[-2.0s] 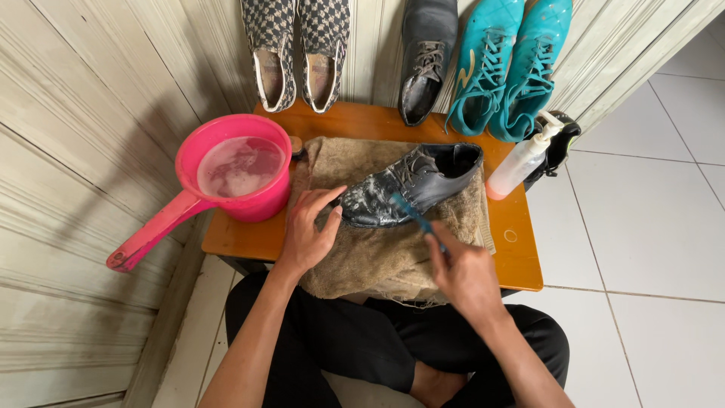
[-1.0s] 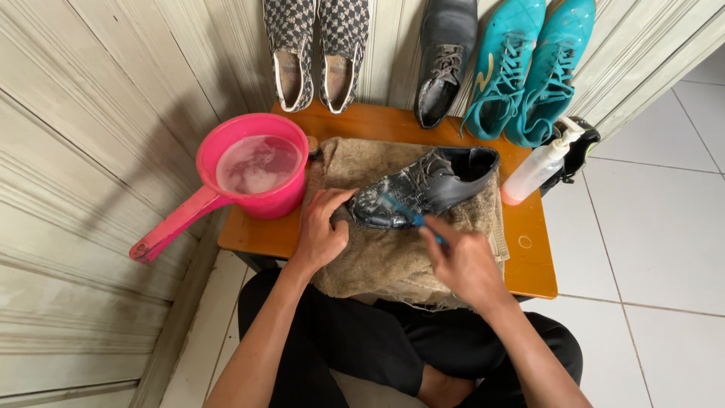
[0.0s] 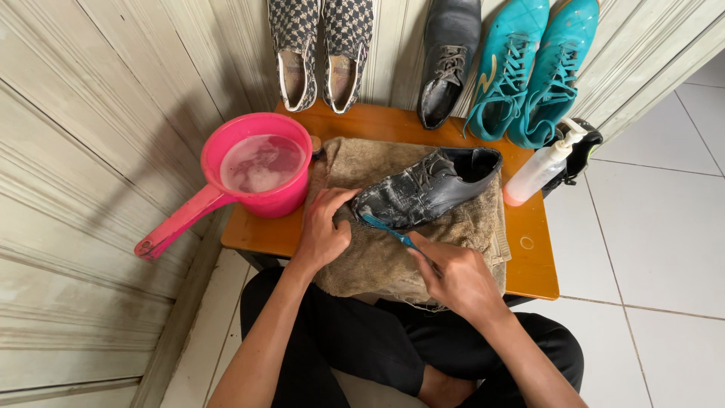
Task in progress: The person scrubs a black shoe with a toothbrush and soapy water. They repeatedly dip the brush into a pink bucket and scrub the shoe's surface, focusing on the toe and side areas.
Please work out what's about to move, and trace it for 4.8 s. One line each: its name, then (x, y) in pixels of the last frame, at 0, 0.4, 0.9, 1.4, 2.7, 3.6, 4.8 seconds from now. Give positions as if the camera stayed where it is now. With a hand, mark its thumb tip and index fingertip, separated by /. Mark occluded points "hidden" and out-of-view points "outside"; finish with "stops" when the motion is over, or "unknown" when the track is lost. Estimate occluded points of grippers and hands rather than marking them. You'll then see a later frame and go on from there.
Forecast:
soapy black lace-up shoe: (426, 189) (426, 190) (426, 188) (427, 186) (426, 188) (426, 189) (420, 167)
blue toothbrush: (395, 233) (440, 218) (395, 235) (404, 190) (412, 190) (438, 201) (461, 198)
left hand: (341, 226)/(361, 193) (340, 227)/(362, 194) (338, 226)/(361, 193) (340, 226)/(361, 193) (338, 228)/(361, 195) (392, 237)/(369, 176) (389, 214)/(371, 177)
right hand: (415, 250)/(409, 247) (451, 236)/(447, 224) (409, 253)/(402, 243) (412, 206)/(407, 203) (426, 206)/(430, 208) (442, 222)/(439, 212) (467, 219)/(466, 209)

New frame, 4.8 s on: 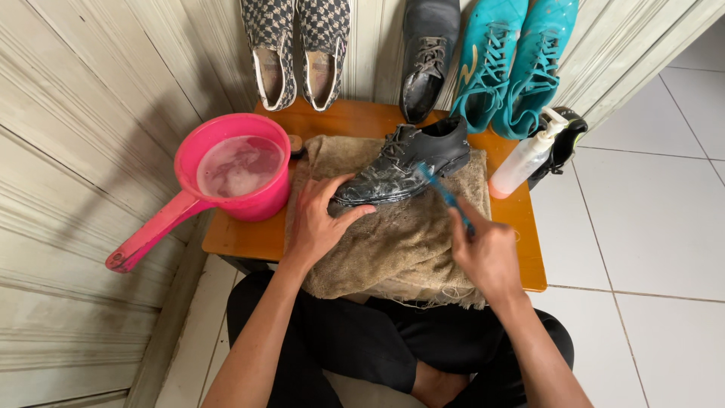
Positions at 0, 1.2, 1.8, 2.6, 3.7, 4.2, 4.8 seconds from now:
blue toothbrush: (445, 196) (446, 191) (426, 193) (413, 191) (449, 205) (428, 200) (416, 197)
right hand: (452, 217)/(451, 207) (451, 212)/(448, 199) (443, 207)/(438, 200) (420, 210)/(413, 204) (460, 228)/(458, 214) (437, 223)/(435, 211) (426, 213)/(419, 204)

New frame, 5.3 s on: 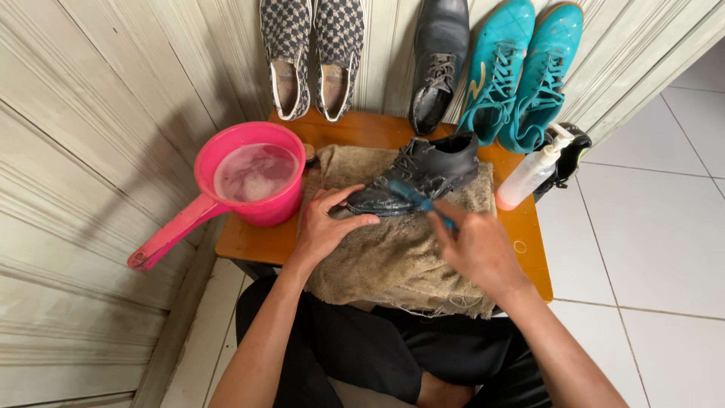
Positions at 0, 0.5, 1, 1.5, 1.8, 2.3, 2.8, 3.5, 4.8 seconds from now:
blue toothbrush: (425, 204) (458, 202) (456, 203) (447, 197) (448, 185) (447, 215) (473, 206) (460, 206) (423, 208)
left hand: (377, 226)/(361, 188) (376, 221)/(360, 186) (376, 218)/(360, 185) (378, 227)/(363, 187) (377, 229)/(363, 188) (378, 232)/(363, 189) (379, 228)/(364, 188) (372, 207)/(358, 183) (368, 240)/(356, 195)
right hand: (435, 225)/(428, 213) (466, 222)/(465, 208) (470, 223)/(465, 211) (466, 213)/(456, 200) (468, 197)/(462, 189) (459, 229)/(450, 220) (482, 222)/(478, 210) (463, 223)/(461, 208) (428, 226)/(430, 217)

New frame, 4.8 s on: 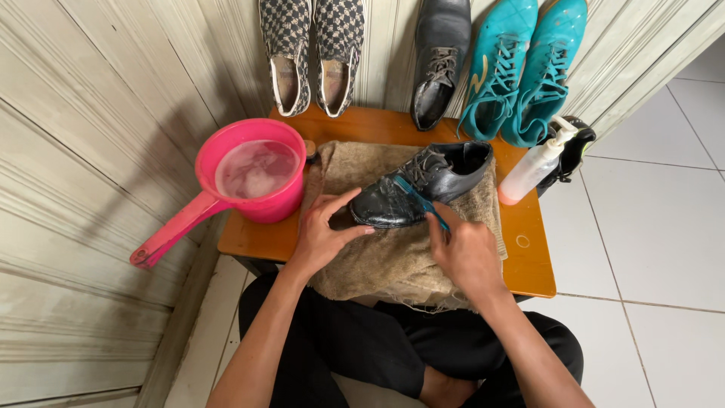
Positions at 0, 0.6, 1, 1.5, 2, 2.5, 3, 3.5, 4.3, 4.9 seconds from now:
soapy black lace-up shoe: (421, 186) (422, 186) (421, 182) (421, 182) (421, 182) (421, 182) (430, 185) (410, 168) (406, 175) (408, 177)
blue toothbrush: (424, 204) (473, 196) (421, 184) (283, 143) (280, 149) (346, 157) (491, 206) (490, 178) (477, 170) (456, 183)
left hand: (369, 237)/(357, 192) (370, 235)/(357, 192) (327, 193)/(342, 205) (330, 204)/(343, 190) (335, 208)/(345, 194) (376, 229)/(352, 177) (407, 228)/(397, 180) (393, 205)/(376, 172) (382, 211)/(354, 167) (381, 211)/(353, 168)
right hand: (430, 222)/(431, 213) (479, 217)/(479, 202) (427, 202)/(424, 189) (283, 149)/(288, 147) (288, 157)/(295, 156) (357, 168)/(352, 165) (490, 220)/(489, 208) (493, 193)/(493, 179) (482, 185)/(476, 178) (465, 201)/(456, 193)

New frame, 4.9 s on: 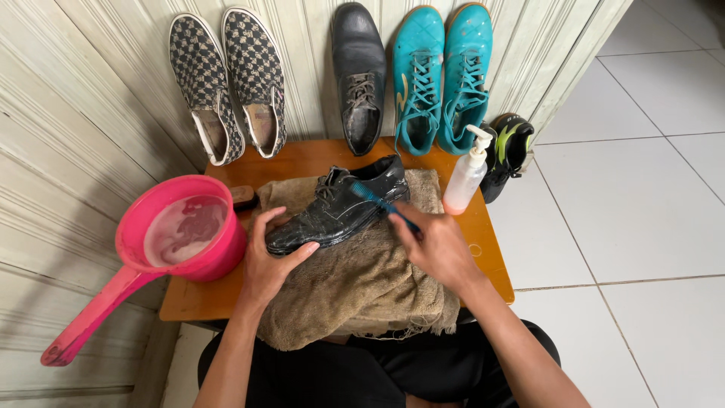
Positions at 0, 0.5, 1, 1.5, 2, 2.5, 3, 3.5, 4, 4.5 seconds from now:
blue toothbrush: (385, 206) (415, 189) (418, 202) (406, 215) (408, 221) (408, 227) (407, 226) (411, 219) (404, 221) (377, 229)
left hand: (316, 247)/(283, 207) (316, 246)/(282, 207) (313, 243)/(280, 205) (315, 240)/(282, 206) (308, 234)/(282, 208) stops
right hand: (396, 223)/(389, 215) (415, 203)/(410, 195) (418, 217)/(414, 207) (410, 233)/(408, 222) (412, 234)/(410, 223) (411, 241)/(410, 230) (409, 241)/(408, 231) (411, 237)/(410, 225) (403, 238)/(403, 227) (385, 247)/(383, 239)

